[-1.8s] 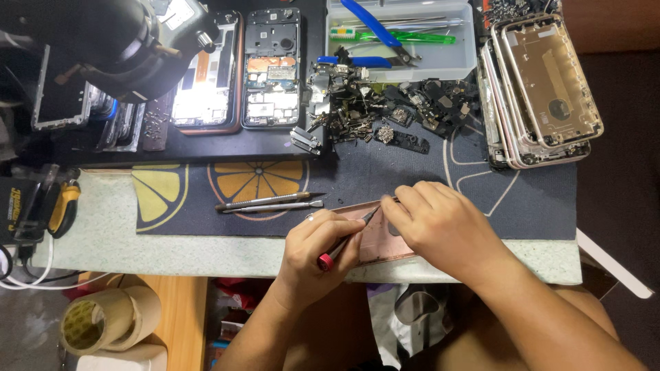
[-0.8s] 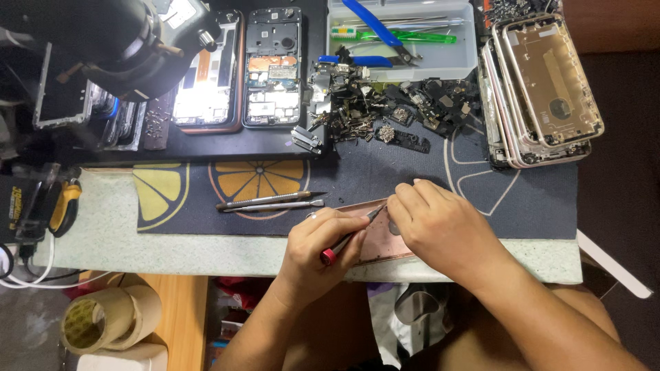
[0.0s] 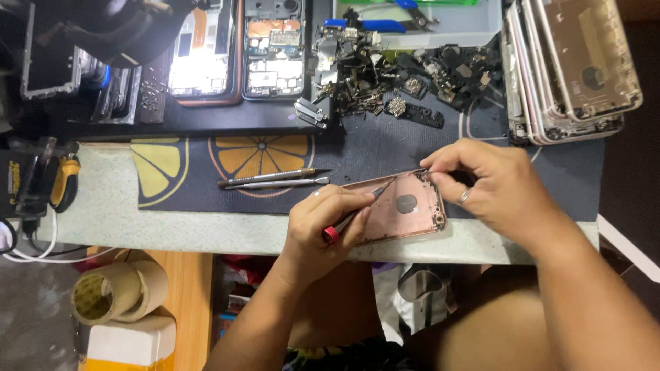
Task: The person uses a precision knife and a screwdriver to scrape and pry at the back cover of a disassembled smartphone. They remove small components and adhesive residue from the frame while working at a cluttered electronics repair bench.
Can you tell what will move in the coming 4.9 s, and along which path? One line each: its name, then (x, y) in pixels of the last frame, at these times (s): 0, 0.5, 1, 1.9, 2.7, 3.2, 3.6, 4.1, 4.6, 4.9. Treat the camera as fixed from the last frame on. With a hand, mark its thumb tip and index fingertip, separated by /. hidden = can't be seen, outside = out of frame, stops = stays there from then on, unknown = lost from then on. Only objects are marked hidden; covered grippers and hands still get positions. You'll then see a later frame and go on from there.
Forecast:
right hand: (432, 177)/(434, 164) (433, 185)/(416, 167) (406, 187)/(409, 173) (415, 195)/(403, 164) (421, 191)/(404, 161) (424, 191)/(413, 141) (419, 188)/(403, 142) (419, 189)/(399, 145) stops

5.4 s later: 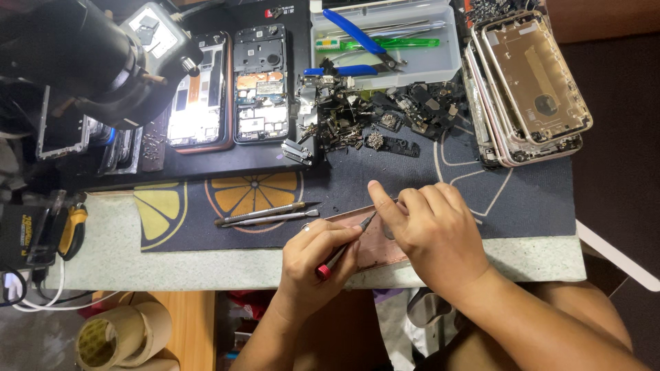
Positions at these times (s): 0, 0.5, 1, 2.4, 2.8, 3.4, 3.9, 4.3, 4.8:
right hand: (403, 217)/(375, 180) (399, 211)/(373, 180) (399, 210)/(378, 190) (399, 221)/(388, 190) (398, 218)/(389, 192) (423, 191)/(428, 167) (404, 214)/(402, 197) (396, 223)/(399, 198) (400, 284)/(379, 264)

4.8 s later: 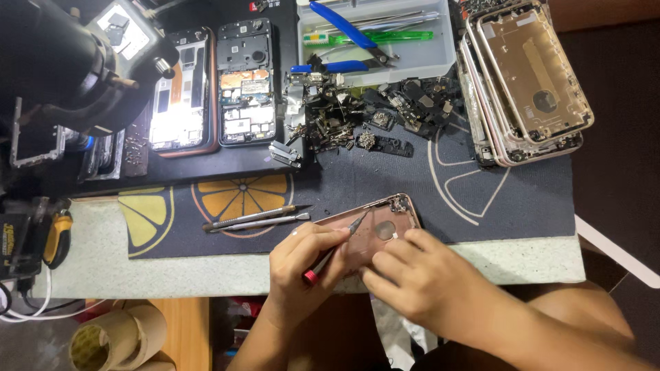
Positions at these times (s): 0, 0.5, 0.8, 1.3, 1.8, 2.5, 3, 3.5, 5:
rose-gold phone back cover: (365, 236) (365, 242) (369, 266) (395, 252) (397, 237) (394, 244) (393, 246) (392, 247) (385, 249)
red-capped precision screwdriver: (338, 244) (337, 251) (322, 272) (322, 226) (315, 215) (309, 219) (324, 226) (330, 226) (318, 205)
left hand: (344, 243)/(341, 233) (340, 250)/(337, 242) (329, 270)/(324, 259) (326, 242)/(317, 225) (317, 222)/(309, 210) (314, 222)/(279, 220) (329, 229)/(299, 226) (335, 229)/(307, 226) (316, 206)/(289, 203)
right hand: (393, 288)/(372, 267) (390, 290)/(383, 274) (400, 293)/(391, 277) (433, 258)/(418, 238) (438, 238)/(421, 220) (434, 242)/(418, 227) (433, 245)/(414, 231) (428, 249)/(411, 234) (431, 255)/(409, 241)

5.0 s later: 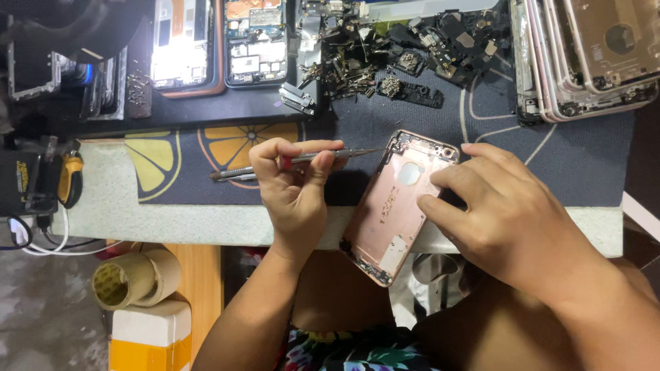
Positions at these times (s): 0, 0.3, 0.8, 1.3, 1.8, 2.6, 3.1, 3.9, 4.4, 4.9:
rose-gold phone back cover: (398, 206) (391, 204) (384, 212) (366, 213) (354, 206) (335, 220) (320, 210) (302, 203) (296, 213) (293, 210)
red-capped precision screwdriver: (328, 156) (325, 164) (340, 174) (339, 202) (337, 225) (277, 220) (261, 202) (258, 200) (314, 231) (326, 230)
left hand: (326, 157)/(297, 151) (330, 163)/(303, 164) (338, 180)/(313, 175) (328, 233)/(319, 224) (356, 267)/(367, 256) (292, 254)/(280, 264) (268, 238)/(267, 246) (269, 235)/(259, 228) (313, 249)/(304, 251) (336, 240)/(322, 238)
right hand: (448, 215)/(426, 199) (447, 211)/(424, 199) (419, 233)/(396, 174) (399, 236)/(395, 184) (395, 238)/(385, 180) (403, 221)/(390, 208) (380, 221)/(380, 208) (373, 213)/(363, 200) (372, 223)/(356, 207) (375, 228)/(356, 206)

